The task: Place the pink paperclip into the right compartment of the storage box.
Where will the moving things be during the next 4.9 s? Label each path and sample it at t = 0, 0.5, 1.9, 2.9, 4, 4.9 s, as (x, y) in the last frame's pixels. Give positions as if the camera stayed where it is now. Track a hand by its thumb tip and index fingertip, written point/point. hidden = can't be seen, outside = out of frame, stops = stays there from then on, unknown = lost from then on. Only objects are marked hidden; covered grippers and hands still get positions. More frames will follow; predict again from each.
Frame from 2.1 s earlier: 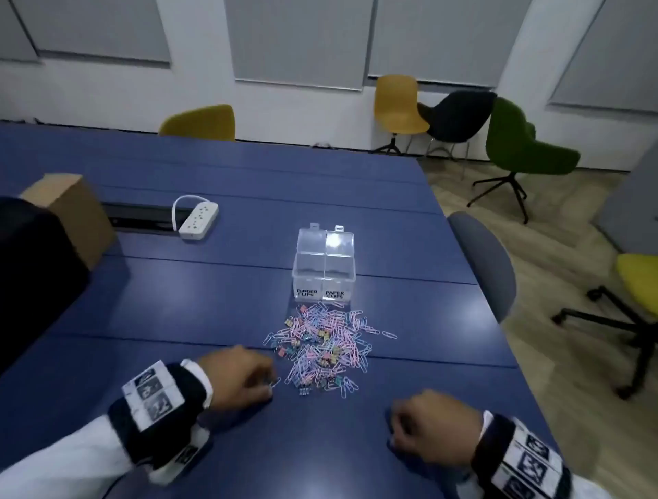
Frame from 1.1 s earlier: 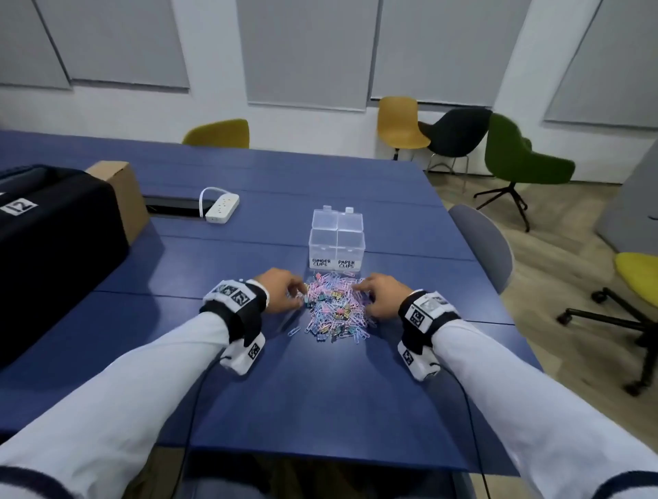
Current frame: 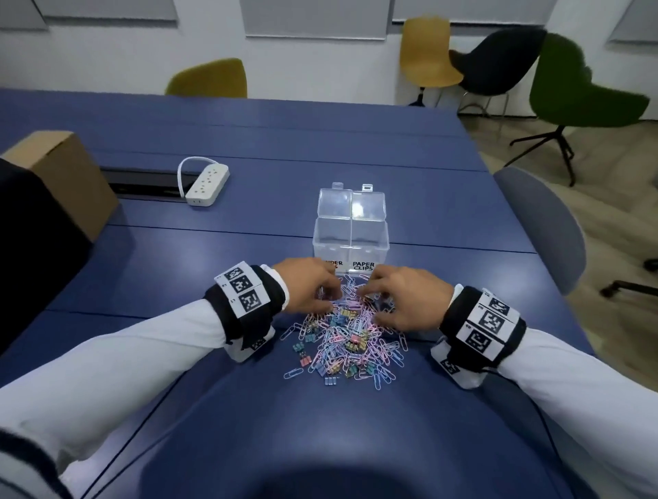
left hand: (334, 309)/(338, 299) (334, 294)/(331, 293) (325, 290)/(334, 285) (294, 269)/(300, 262) (326, 297)/(338, 298) (328, 321)/(339, 301)
right hand: (371, 317)/(355, 291) (366, 311)/(359, 306) (374, 248)/(369, 246) (358, 295)/(327, 285) (392, 306)/(376, 290) (375, 311)/(369, 308)

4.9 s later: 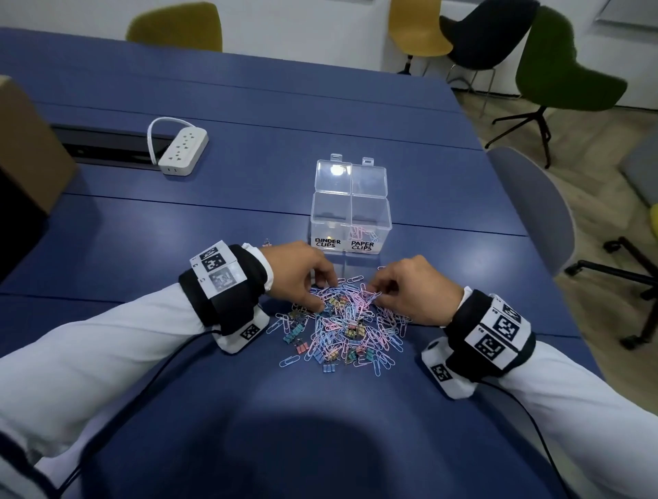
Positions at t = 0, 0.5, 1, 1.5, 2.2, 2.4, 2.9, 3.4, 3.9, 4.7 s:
pink paperclip: hidden hidden hidden hidden hidden hidden (373, 300) (364, 198) hidden hidden
pink paperclip: hidden hidden hidden hidden hidden hidden hidden (355, 260) (377, 206) hidden
left hand: (326, 307)/(336, 285) (322, 295)/(322, 294) (362, 215)/(359, 211) (365, 207)/(366, 207) (353, 293)/(361, 282) (353, 296)/(357, 287) (345, 287)/(346, 284) (346, 254)/(348, 250) (370, 203)/(371, 201) (335, 307)/(333, 301)
right hand: (374, 297)/(367, 293) (376, 219)/(378, 213) (386, 199)/(381, 187) (403, 275)/(383, 260) (376, 323)/(366, 299) (376, 315)/(370, 304) (380, 298)/(374, 294) (369, 198)/(367, 196) (418, 223)/(406, 217) (364, 329)/(355, 304)

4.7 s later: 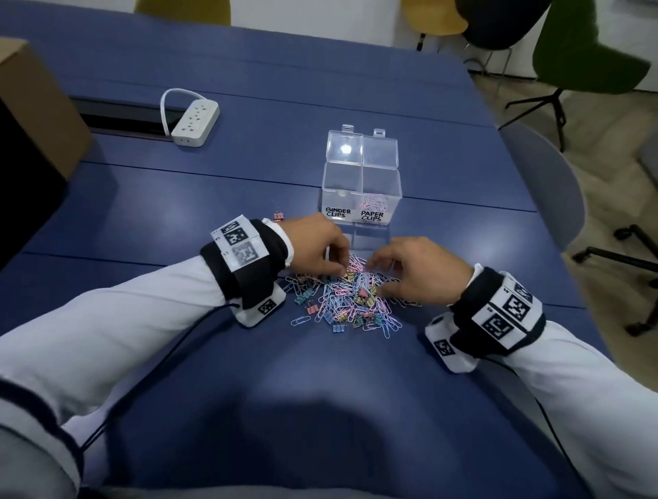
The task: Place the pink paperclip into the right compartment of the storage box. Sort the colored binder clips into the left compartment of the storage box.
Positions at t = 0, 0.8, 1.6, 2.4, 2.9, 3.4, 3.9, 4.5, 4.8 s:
yellow binder clip: hidden (329, 280) (266, 233) hidden hidden hidden hidden hidden hidden
left hand: (346, 271)/(344, 267) (328, 277)/(329, 274) (270, 226)/(272, 220) (284, 256)/(284, 249) (299, 234)/(305, 227) (284, 233)/(289, 225) (300, 279)/(306, 272) (298, 261)/(289, 252) (281, 245)/(289, 227)
right hand: (373, 291)/(365, 269) (388, 288)/(377, 286) (361, 300)/(365, 295) (335, 235)/(327, 226) (343, 274)/(335, 266) (315, 236)/(312, 224) (349, 288)/(346, 278) (354, 278)/(343, 273) (327, 252)/(319, 246)

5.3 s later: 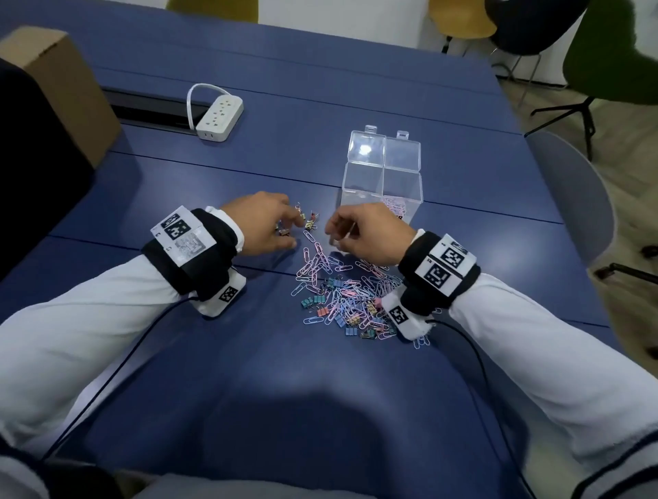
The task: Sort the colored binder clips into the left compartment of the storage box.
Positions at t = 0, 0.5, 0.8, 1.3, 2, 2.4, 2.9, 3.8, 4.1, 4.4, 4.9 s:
pink paperclip: hidden hidden hidden (397, 290) (413, 195) (397, 185) hidden hidden hidden hidden hidden
pink paperclip: hidden hidden hidden hidden (370, 289) (385, 246) hidden hidden hidden hidden hidden
yellow binder clip: hidden (424, 310) (424, 310) (424, 310) (424, 310) (424, 310) (424, 310) (424, 310) (421, 312) (416, 269) (403, 267)
left hand: (296, 241)/(303, 225) (339, 267)/(348, 258) (377, 273)/(392, 257) (374, 290)/(383, 276) (369, 285)/(371, 282) (386, 246)/(384, 241) (417, 168)/(411, 174) (356, 315)/(365, 297) (359, 316)/(367, 304) (353, 312)/(352, 308) (353, 340)/(353, 319)
right hand: (342, 244)/(330, 235) (405, 272)/(392, 254) (420, 296)/(405, 275) (400, 296)/(389, 284) (415, 203)/(417, 200) (405, 186)/(398, 177) (448, 261)/(439, 245) (426, 317)/(417, 297) (415, 316)/(414, 307) (412, 272)/(412, 266) (380, 320)/(373, 307)

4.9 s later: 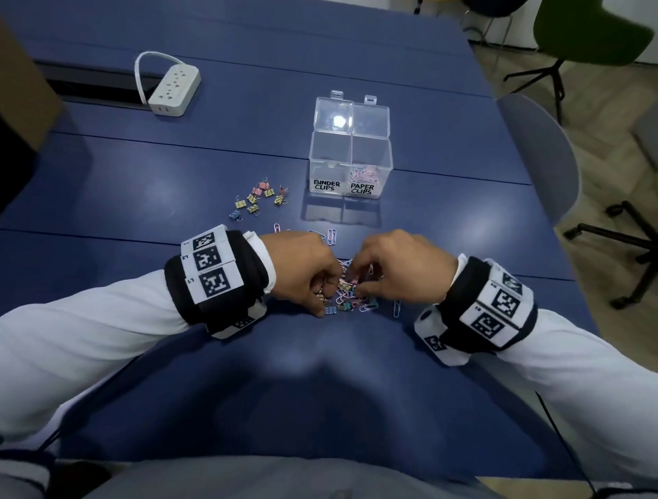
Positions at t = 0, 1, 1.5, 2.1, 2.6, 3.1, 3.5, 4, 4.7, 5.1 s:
yellow binder clip: (374, 235) (357, 234) (357, 234) (357, 234) hidden hidden hidden hidden hidden hidden
left hand: (328, 312)/(327, 292) (333, 289)/(339, 277) (332, 282)/(339, 272) (352, 225)/(350, 222) (354, 218)/(354, 216) (352, 237)/(337, 228) (333, 248)/(327, 242) (354, 270)/(353, 257) (340, 281)/(345, 279) (351, 224)/(351, 219)
right hand: (354, 290)/(346, 278) (388, 239)/(386, 223) (379, 253)/(376, 241) (367, 286)/(361, 277) (381, 235)/(379, 224) (377, 236)/(380, 228) (391, 255)/(389, 248) (406, 272)/(386, 262) (379, 302)/(374, 292) (377, 231)/(376, 219)

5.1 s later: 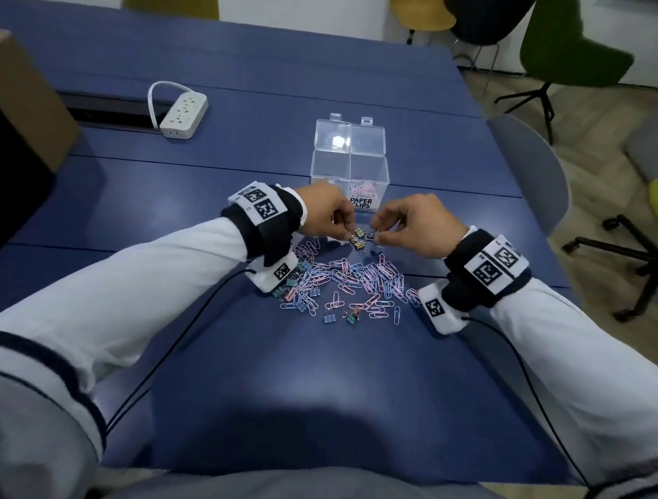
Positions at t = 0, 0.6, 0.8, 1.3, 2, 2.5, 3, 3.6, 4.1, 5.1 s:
green binder clip: hidden hidden hidden hidden hidden hidden hidden hidden (284, 274) (264, 226)
left hand: (350, 235)/(351, 231) (335, 324)/(336, 303) (333, 330)/(334, 309) (345, 230)/(343, 228) (290, 302)/(300, 286) (285, 261)/(285, 254) (332, 222)/(335, 214) (294, 277)/(299, 264) (284, 281)/(287, 269) (263, 228)/(261, 222)
right hand: (375, 241)/(374, 230) (375, 247)/(373, 241) (364, 258)/(367, 247) (350, 319)/(349, 305) (353, 250)/(357, 230) (319, 292)/(321, 291) (368, 232)/(367, 225) (350, 240)/(343, 238) (307, 270)/(300, 263) (307, 256)/(307, 248)

